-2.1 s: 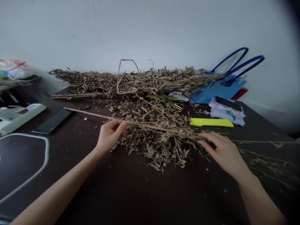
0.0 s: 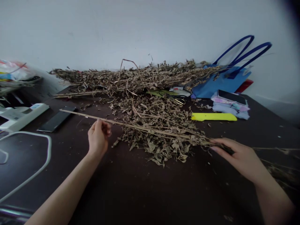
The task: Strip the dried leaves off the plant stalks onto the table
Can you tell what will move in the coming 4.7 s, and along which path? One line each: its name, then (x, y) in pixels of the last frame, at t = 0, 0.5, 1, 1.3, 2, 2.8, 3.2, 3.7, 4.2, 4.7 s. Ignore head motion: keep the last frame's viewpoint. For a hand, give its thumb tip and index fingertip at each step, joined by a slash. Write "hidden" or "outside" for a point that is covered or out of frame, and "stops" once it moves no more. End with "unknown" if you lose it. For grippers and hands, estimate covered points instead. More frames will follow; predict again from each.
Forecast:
long dried plant stalk: (179, 136) (177, 133) (161, 129) (167, 131) (169, 135) (168, 137) (167, 139) (167, 139) (165, 136) (165, 134)
left hand: (103, 118)/(107, 125) (110, 120)/(111, 121) (117, 123)/(118, 122) (120, 124)/(125, 125) (128, 132)/(129, 126) (122, 127)/(123, 127) (121, 127)/(119, 129) (120, 124)/(121, 125) (126, 129)/(128, 126) (128, 129)/(129, 132)
right hand: (214, 148)/(211, 142) (212, 148)/(210, 140) (191, 143)/(187, 131) (184, 138)/(181, 130) (187, 140)/(183, 136) (185, 141)/(181, 137) (184, 143)/(178, 139) (183, 143)/(177, 139) (186, 141)/(181, 136) (187, 140)/(182, 136)

